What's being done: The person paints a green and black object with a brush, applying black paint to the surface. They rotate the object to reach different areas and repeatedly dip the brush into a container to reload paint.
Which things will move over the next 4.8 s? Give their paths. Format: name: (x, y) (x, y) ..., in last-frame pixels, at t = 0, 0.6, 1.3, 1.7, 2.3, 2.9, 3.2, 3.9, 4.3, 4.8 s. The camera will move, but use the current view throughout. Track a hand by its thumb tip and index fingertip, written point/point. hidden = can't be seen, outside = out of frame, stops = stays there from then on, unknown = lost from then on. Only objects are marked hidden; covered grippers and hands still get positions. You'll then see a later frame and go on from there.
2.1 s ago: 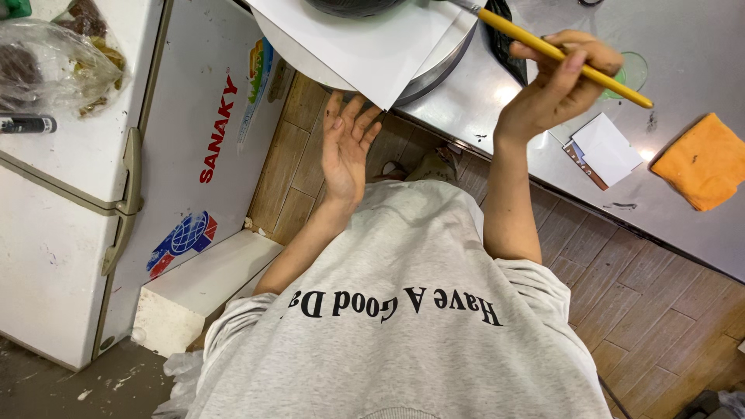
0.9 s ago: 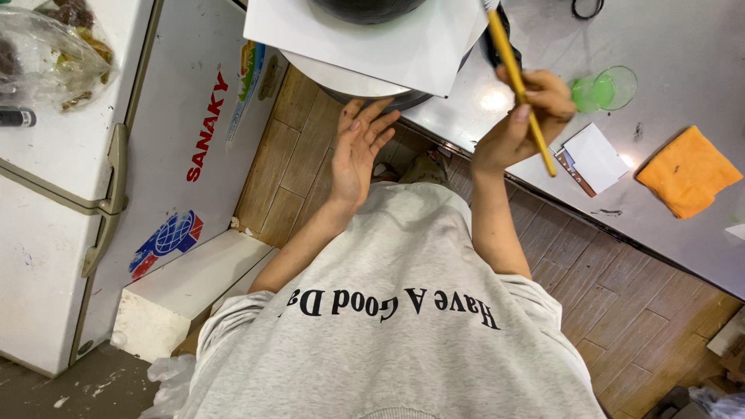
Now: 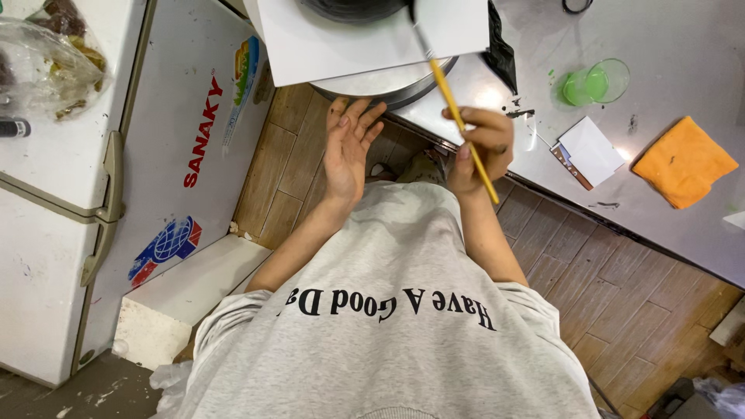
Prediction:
yellow-handled paintbrush: (451, 102) (420, 114) (466, 89) (419, 119) (431, 111) (532, 78) (516, 51) (479, 163) (461, 137) (402, 104)
green and black cake on a white board: (367, 26) (371, 25) (371, 29) (376, 28) (373, 28) (377, 27) (382, 34) (393, 26) (393, 26) (357, 17)
round metal turntable: (378, 81) (387, 73) (390, 75) (383, 74) (376, 74) (398, 70) (403, 71) (367, 70) (367, 70) (383, 56)
left hand: (345, 118)/(349, 90) (306, 116)/(335, 90) (324, 121)/(342, 87) (310, 118)/(328, 85) (313, 115)/(327, 80) (323, 113)/(338, 77) (319, 110)/(331, 71) (490, 172)/(507, 143) (463, 136)/(463, 116) (402, 114)/(395, 96)
right hand: (469, 144)/(470, 130) (432, 158)/(433, 148) (461, 132)/(462, 126) (430, 156)/(431, 154) (441, 151)/(443, 145) (562, 95)/(561, 93) (552, 53)/(557, 47) (485, 145)/(455, 129) (469, 146)/(456, 149) (433, 164)/(425, 169)

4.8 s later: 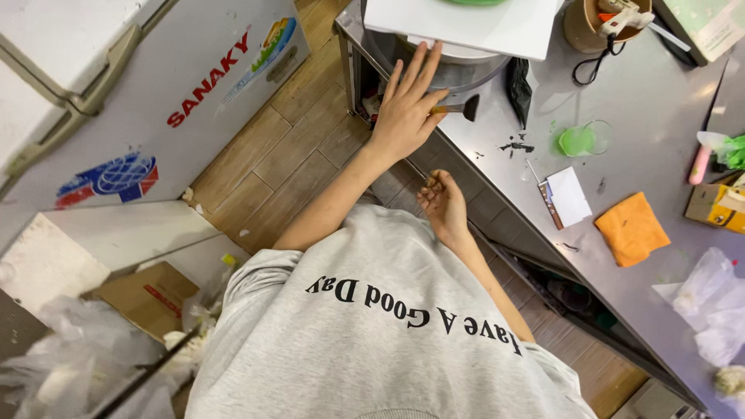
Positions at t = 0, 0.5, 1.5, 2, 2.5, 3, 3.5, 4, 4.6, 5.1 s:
yellow-handled paintbrush: (448, 109) (375, 175) (148, 113) (133, 97) (48, 108) outside outside (65, 231) (206, 197) (486, 129)
green and black cake on a white board: (463, 16) outside outside outside outside outside outside outside outside (393, 14)
round metal turntable: (448, 64) (416, 11) (416, 11) (416, 11) (416, 11) (416, 11) (416, 11) (416, 11) (416, 11) (384, 84)
white chest freezer lid: (21, 116) (21, 116) (21, 116) outside hidden hidden hidden hidden (56, 9) (56, 9)
left hand: (446, 117)/(444, 101) (389, 173)/(409, 153) (123, 149)/(83, 132) (141, 139)/(130, 145) outside outside outside unknown
right hand: (443, 175)/(434, 177) (417, 173)/(394, 172) (154, 132)/(141, 114) (156, 126)/(142, 120) (79, 165)/(64, 136) (82, 259)/(52, 272) (164, 266)/(135, 269) (294, 227)/(279, 221) (427, 153)/(421, 145) (476, 82)/(493, 68)

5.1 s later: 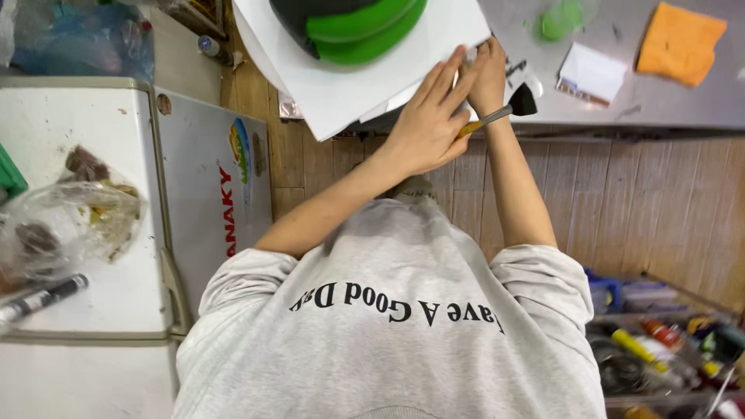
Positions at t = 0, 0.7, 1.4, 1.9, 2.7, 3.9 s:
yellow-handled paintbrush: (483, 121) (368, 104) (364, 74) (363, 77) (358, 82) (304, 67)
green and black cake on a white board: (355, 41) outside outside outside outside outside
round metal turntable: (367, 99) (389, 33) (417, 6) (412, 13) (414, 16) (401, 26)
black piping bag: hidden (493, 31) outside outside outside outside
left hand: (463, 133)/(453, 115) (391, 97)/(394, 100) (385, 57)/(390, 65) (385, 57)/(388, 67) (381, 57)/(383, 72) (326, 47)/(340, 72)
right hand: (461, 55)/(476, 34) (487, 31)/(490, 25) outside outside outside outside

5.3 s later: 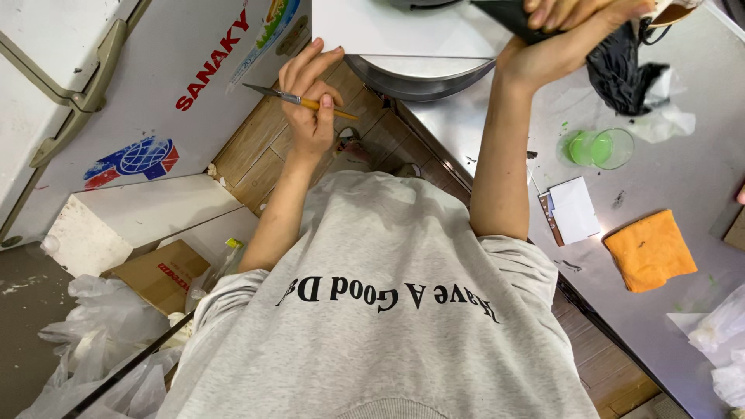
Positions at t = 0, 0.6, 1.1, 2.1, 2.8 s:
yellow-handled paintbrush: (303, 101) (292, 86) (322, 101) (351, 113) (326, 99)
green and black cake on a white board: (413, 21) (420, 24) (417, 31) (431, 29) (419, 36)
round metal turntable: (419, 72) (410, 71) (427, 74) (417, 66) (438, 74)
black piping bag: (582, 37) (615, 33) (588, 44) (585, 59) (581, 64)
left hand: (327, 92)/(338, 108) (320, 81)/(334, 96) (352, 93)/(357, 107) (375, 100)/(371, 110) (354, 88)/(357, 100)
right hand: (630, 25)/(566, 33) (652, 6)/(603, 21) (638, 24)/(582, 36) (647, 55)/(588, 58) (635, 56)/(579, 58)

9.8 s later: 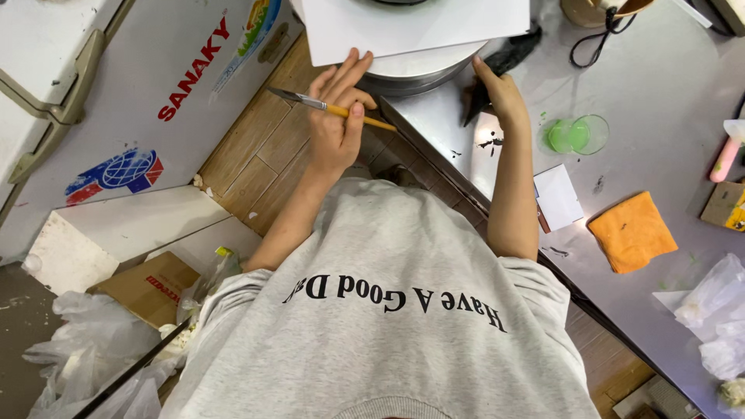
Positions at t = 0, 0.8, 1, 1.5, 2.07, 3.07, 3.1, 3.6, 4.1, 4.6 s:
yellow-handled paintbrush: (333, 109) (492, 118) (563, 81) (544, 60) (552, 65) (583, 45) (583, 44) (616, 36) (613, 47) (579, 58)
round metal turntable: (413, 68) (430, 68) (425, 66) (404, 66) (402, 66) (397, 68) (396, 68) (398, 70) (397, 71) (403, 71)
black piping bag: (498, 68) (470, 86) stops
left hand: (357, 100)/(372, 112) (419, 143)/(436, 98) (398, 117)/(393, 74) (366, 75)/(361, 59) (361, 73)/(357, 58) (357, 73)/(355, 59) (357, 74)/(355, 60) (355, 72)/(353, 59) (359, 75)/(355, 61) (371, 86)/(369, 70)
right hand: (477, 67)/(478, 82) (525, 170)/(527, 161) (589, 112)/(590, 103) (565, 80)/(562, 70) (579, 87)/(577, 76) (615, 57)/(611, 50) (613, 55)/(609, 47) (637, 40)/(629, 33) (633, 56)/(632, 46) (595, 64)/(592, 54)

